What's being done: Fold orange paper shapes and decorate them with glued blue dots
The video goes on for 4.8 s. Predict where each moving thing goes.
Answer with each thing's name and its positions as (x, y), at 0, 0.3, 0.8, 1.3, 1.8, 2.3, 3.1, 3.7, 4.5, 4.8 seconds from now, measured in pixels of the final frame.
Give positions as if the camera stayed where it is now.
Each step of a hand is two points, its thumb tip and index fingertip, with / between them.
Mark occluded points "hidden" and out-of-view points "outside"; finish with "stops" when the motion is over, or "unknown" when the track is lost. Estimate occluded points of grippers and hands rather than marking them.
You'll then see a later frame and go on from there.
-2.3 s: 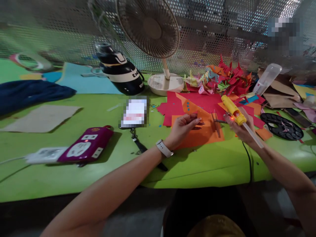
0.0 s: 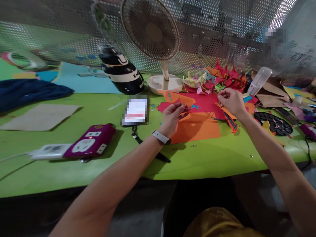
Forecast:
folded orange paper shape with blue dots: (179, 100) (179, 100) (179, 100) (177, 100) (177, 101) (178, 101) (179, 101) (179, 101) (192, 110) (194, 111)
metal tweezers: hidden (211, 111) (207, 110) (209, 97) (205, 97) (206, 97) (207, 97) (207, 97) (219, 104) (217, 105)
small blue paper dot: hidden hidden hidden hidden hidden hidden hidden (196, 107) (202, 110) (201, 111)
left hand: (186, 105)/(183, 105) (186, 105)/(183, 105) (186, 106)/(183, 105) (185, 106)/(182, 105) (184, 106)/(182, 105) (184, 106)/(182, 106) (185, 107)/(183, 106) (185, 107)/(183, 106) (199, 119)/(197, 118) (201, 120)/(199, 119)
right hand: (218, 97)/(218, 98) (200, 105)/(209, 106) (200, 119)/(206, 117) (202, 95)/(204, 98) (195, 97)/(198, 101) (196, 96)/(199, 100) (198, 95)/(201, 100) (197, 96)/(199, 101) (214, 101)/(214, 104) (212, 104)/(212, 106)

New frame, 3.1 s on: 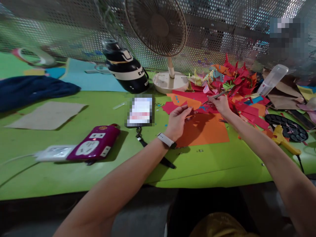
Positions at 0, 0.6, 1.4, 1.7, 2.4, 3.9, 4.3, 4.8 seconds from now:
folded orange paper shape with blue dots: (186, 101) (186, 101) (199, 111) (202, 112) (202, 111) (202, 109) (204, 110) (204, 110)
metal tweezers: (215, 97) (215, 97) (229, 106) (228, 108) (228, 108) (230, 108) (235, 99) (225, 111)
small blue paper dot: hidden (203, 107) (210, 112) (210, 114) (209, 114) (211, 114) (211, 116) (212, 117)
left hand: (192, 108)/(190, 107) (192, 108)/(190, 107) (207, 121)/(204, 120) (208, 123)/(206, 122) (209, 122)/(206, 121) (210, 121)/(207, 120) (212, 123)/(208, 121) (212, 124)/(209, 122)
right hand: (206, 95)/(208, 100) (205, 96)/(206, 101) (224, 104)/(223, 106) (222, 106)/(221, 109) (223, 107)/(222, 109) (224, 106)/(222, 108) (229, 102)/(225, 106) (213, 117)/(214, 117)

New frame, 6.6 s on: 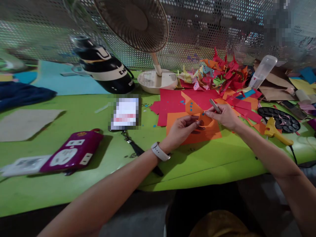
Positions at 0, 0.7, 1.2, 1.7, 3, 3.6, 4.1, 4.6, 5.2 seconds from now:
yellow hot glue gun: (274, 130) (274, 130) (274, 130) (274, 130) (273, 129) (286, 124) (218, 118) (211, 117) (212, 118)
folded orange paper shape with blue dots: (195, 107) (195, 108) (195, 107) (189, 106) (184, 99) stops
metal tweezers: (215, 107) (215, 106) (216, 106) (219, 103) (205, 132) stops
small blue paper dot: (203, 114) (203, 114) (203, 113) (196, 108) (189, 100) hidden hidden hidden hidden
left hand: (203, 123)/(201, 120) (203, 123)/(201, 120) (203, 122)/(201, 120) (198, 115)/(195, 114) (192, 107)/(189, 106) (194, 108)/(191, 107) stops
right hand: (203, 113)/(205, 115) (203, 112)/(207, 116) (203, 113)/(206, 116) (211, 107)/(212, 109) (278, 136)/(276, 129) (277, 127)/(281, 123) (208, 123)/(215, 121) (202, 121)/(211, 124) (202, 122)/(211, 124)

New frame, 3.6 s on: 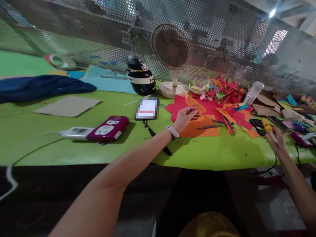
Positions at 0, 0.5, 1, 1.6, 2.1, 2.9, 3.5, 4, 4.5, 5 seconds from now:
yellow hot glue gun: (269, 129) (218, 112) (214, 113) (214, 114) (214, 114) (213, 115) (233, 113) (256, 130) stops
folded orange paper shape with blue dots: (194, 104) (194, 104) (193, 104) (193, 104) (193, 104) (193, 104) (194, 105) (193, 103) (193, 104) (185, 99)
left hand: (199, 110)/(197, 110) (200, 111)/(197, 112) (200, 111)/(198, 112) (200, 111)/(198, 112) (200, 111)/(198, 112) (200, 112)/(198, 112) (200, 112)/(198, 112) (198, 112)/(197, 112) (197, 112)/(197, 111) (190, 104)/(188, 104)
right hand: (264, 134)/(266, 130) (210, 119)/(215, 121) (206, 119)/(211, 124) (206, 119)/(212, 124) (206, 119)/(211, 124) (206, 120)/(208, 121) (229, 118)/(234, 117) (256, 133)/(258, 129) (255, 132)/(257, 129) (213, 128)/(208, 128)

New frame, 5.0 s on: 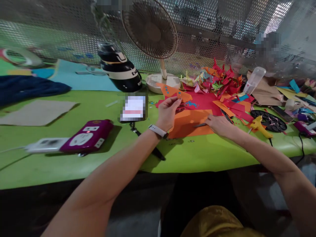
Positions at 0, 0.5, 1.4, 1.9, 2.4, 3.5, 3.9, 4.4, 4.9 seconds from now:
folded orange paper shape with blue dots: (175, 93) (175, 95) (175, 95) (175, 97) (175, 97) (175, 97) (174, 96) (175, 96) (187, 103)
metal tweezers: (202, 124) (218, 106) (207, 96) (204, 94) (202, 96) (202, 96) (202, 95) (205, 94) (216, 98)
small blue paper dot: hidden hidden hidden hidden hidden hidden hidden (194, 101) (201, 102)
left hand: (182, 99)/(181, 99) (180, 99)/(179, 99) (180, 100)/(179, 100) (181, 101)/(179, 101) (182, 102)/(180, 101) (181, 101)/(179, 101) (181, 101)/(179, 101) (182, 101)/(180, 102) (195, 110)/(192, 111)
right hand: (211, 124)/(206, 124) (217, 108)/(216, 106) (200, 100)/(202, 101) (197, 97)/(198, 98) (197, 99)/(196, 100) (197, 99)/(196, 100) (197, 98)/(196, 99) (200, 95)/(199, 96) (209, 100)/(210, 99)

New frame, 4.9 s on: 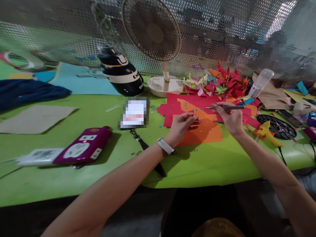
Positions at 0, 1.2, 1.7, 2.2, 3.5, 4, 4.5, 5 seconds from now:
metal tweezers: (225, 107) (221, 119) stops
small blue paper dot: (206, 108) (200, 112) stops
right hand: (216, 106)/(216, 105) (210, 119)/(207, 114) stops

